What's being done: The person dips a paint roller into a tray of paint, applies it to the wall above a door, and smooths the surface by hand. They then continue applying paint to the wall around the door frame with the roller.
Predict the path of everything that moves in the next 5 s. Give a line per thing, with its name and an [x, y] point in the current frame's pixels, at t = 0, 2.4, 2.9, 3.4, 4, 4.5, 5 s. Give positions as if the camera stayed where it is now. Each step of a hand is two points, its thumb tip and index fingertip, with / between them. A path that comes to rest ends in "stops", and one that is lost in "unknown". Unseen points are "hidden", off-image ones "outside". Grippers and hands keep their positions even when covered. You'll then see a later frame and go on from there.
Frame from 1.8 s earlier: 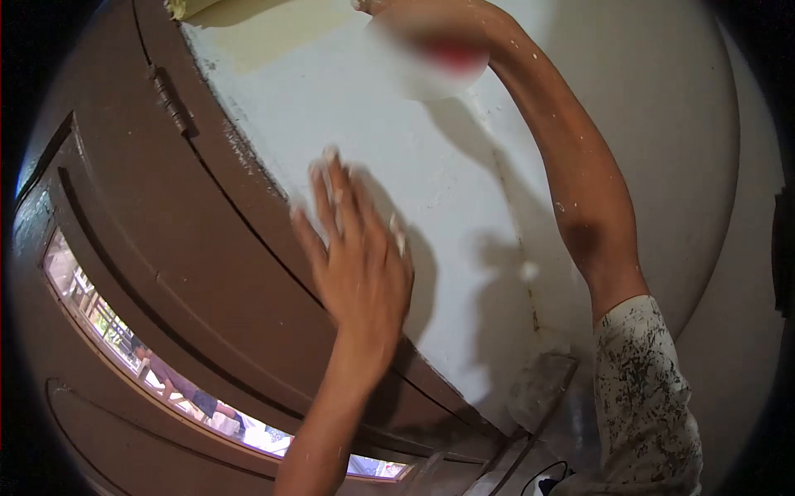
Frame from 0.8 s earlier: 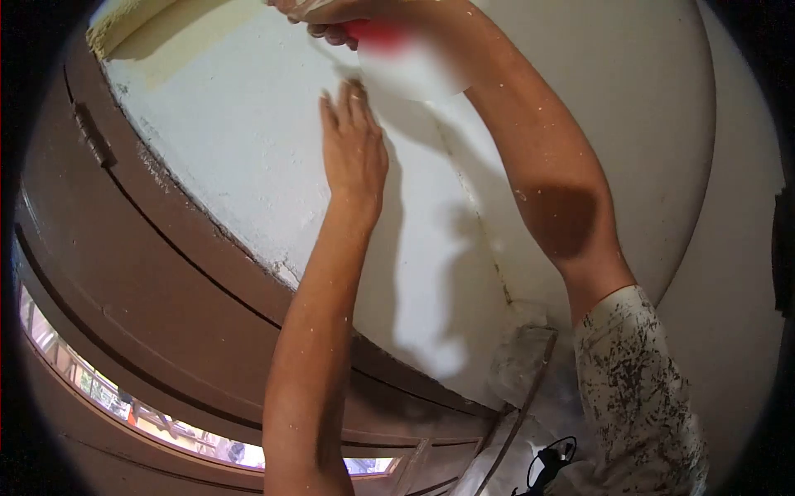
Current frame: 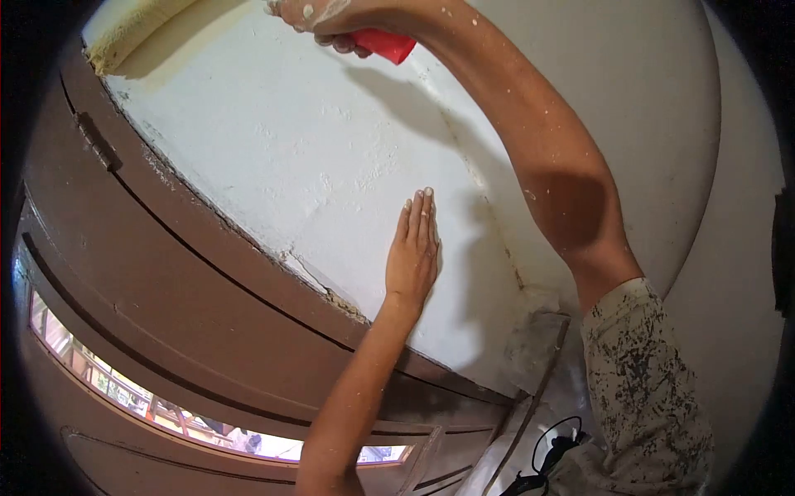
paint roller with red handle: [149, 17] hidden hidden [386, 67] [396, 76] [404, 88] [404, 105]

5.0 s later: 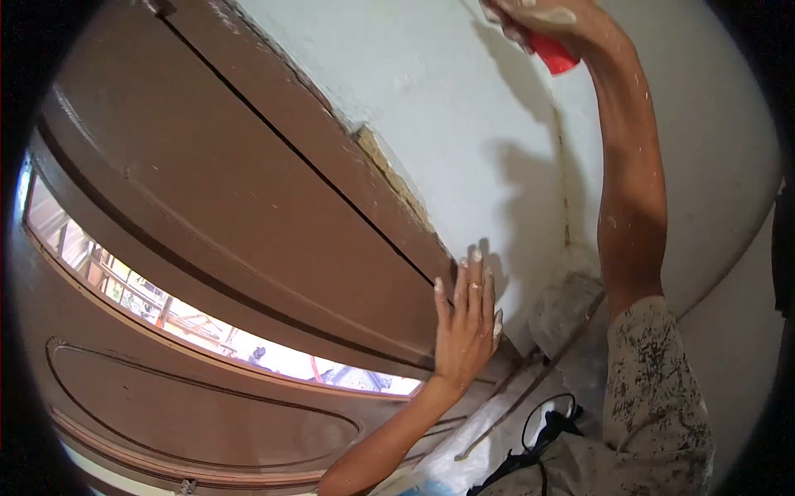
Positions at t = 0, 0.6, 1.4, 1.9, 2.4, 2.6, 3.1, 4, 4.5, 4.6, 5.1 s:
paint roller with red handle: [553, 52] hidden hidden hidden hidden hidden hidden outside [391, 19] [411, 49] hidden
left hand: [493, 320]/[482, 276] [325, 223]/[262, 169] [326, 231]/[268, 181] [326, 232]/[268, 184] stops
right hand: outside/[499, 4] outside unknown

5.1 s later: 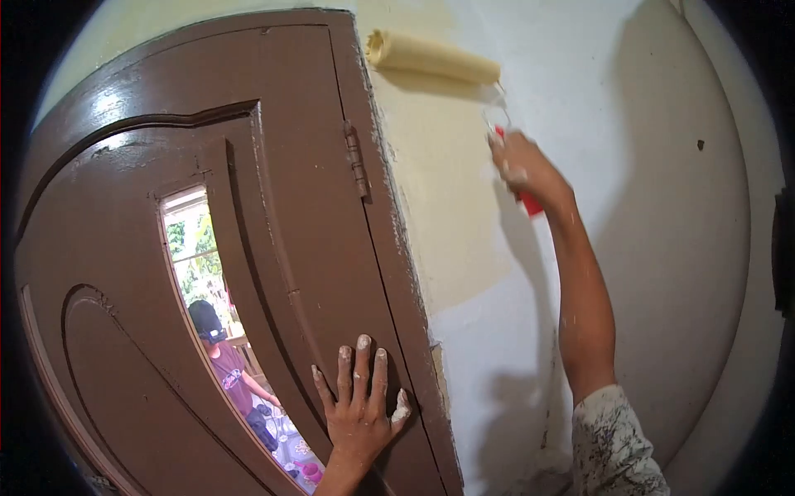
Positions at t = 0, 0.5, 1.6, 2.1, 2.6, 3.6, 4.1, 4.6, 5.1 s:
paint roller with red handle: [435, 60] outside [534, 35] [490, 21] outside [525, 2] [535, 75] [523, 17] [555, 145]
left hand: [399, 394]/[378, 355] [400, 394]/[378, 358] [397, 392]/[377, 356] [395, 394]/[375, 358] [373, 393]/[361, 356] [384, 395]/[361, 355] [391, 397]/[371, 355] [383, 396]/[361, 356] [385, 393]/[362, 354]
right hand: [493, 143]/[507, 166] [472, 43]/[486, 64] [539, 57]/[542, 63] [496, 28]/[501, 27] outside [537, 18]/[554, 25] [600, 159]/[607, 169] [551, 44]/[559, 48] [609, 241]/[615, 243]

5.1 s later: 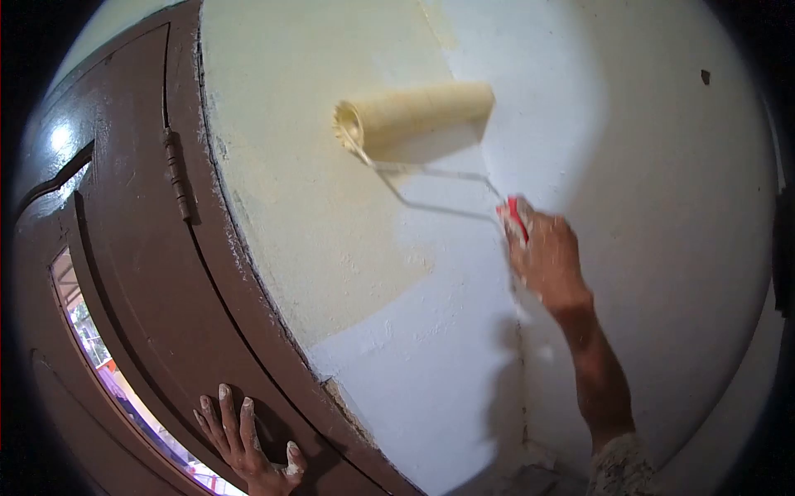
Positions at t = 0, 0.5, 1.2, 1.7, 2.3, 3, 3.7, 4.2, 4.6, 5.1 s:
paint roller with red handle: [416, 113] [426, 134] [431, 116] [431, 130] [446, 27] [423, 141] outside outside outside [249, 1]
right hand: [505, 210]/[515, 210] [502, 257]/[511, 246] [508, 250]/[518, 242] [509, 247]/[519, 244] [439, 48]/[450, 43] [513, 253]/[522, 249] outside outside outside [352, 30]/[384, 23]

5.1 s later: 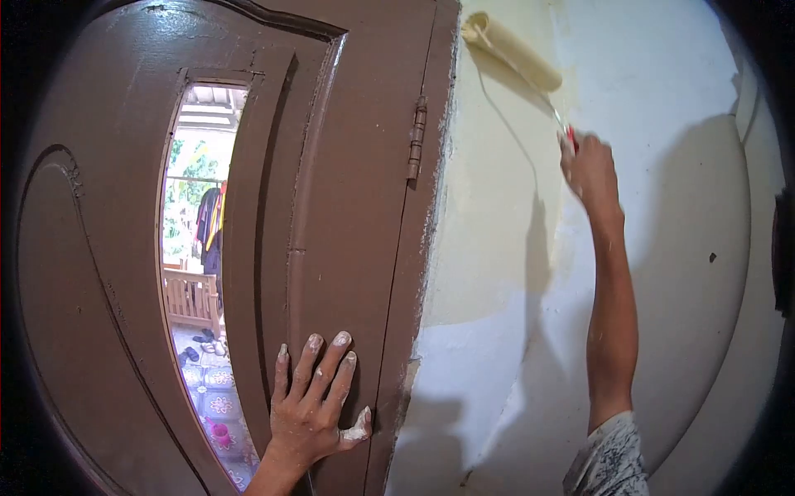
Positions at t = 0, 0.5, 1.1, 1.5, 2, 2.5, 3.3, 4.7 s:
paint roller with red handle: [513, 52] [493, 318] [490, 276] [470, 321] [455, 366] [448, 370] [464, 362] [536, 275]
left hand: [365, 408]/[347, 362] [362, 404]/[351, 357] [367, 400]/[356, 354] [370, 399]/[358, 353] [368, 399]/[356, 353] [376, 400]/[359, 356] [393, 405]/[370, 359] [390, 403]/[366, 358]
right hand: [563, 140]/[576, 147] [510, 406]/[513, 405] [502, 398]/[502, 387] [487, 430]/[488, 418] [467, 453]/[471, 442] [466, 457]/[468, 447] [474, 452]/[486, 436] [523, 381]/[539, 370]

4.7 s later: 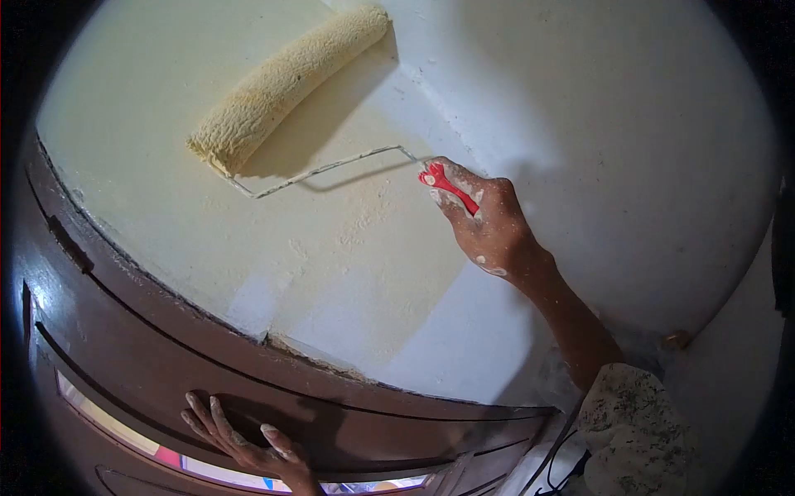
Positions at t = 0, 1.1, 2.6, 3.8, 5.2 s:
paint roller with red handle: [286, 83] [426, 209] [534, 332] [508, 296] [389, 225]
right hand: [455, 208]/[458, 175] [525, 277]/[521, 265] [596, 362]/[597, 354] [582, 329]/[582, 315] [506, 301]/[520, 315]

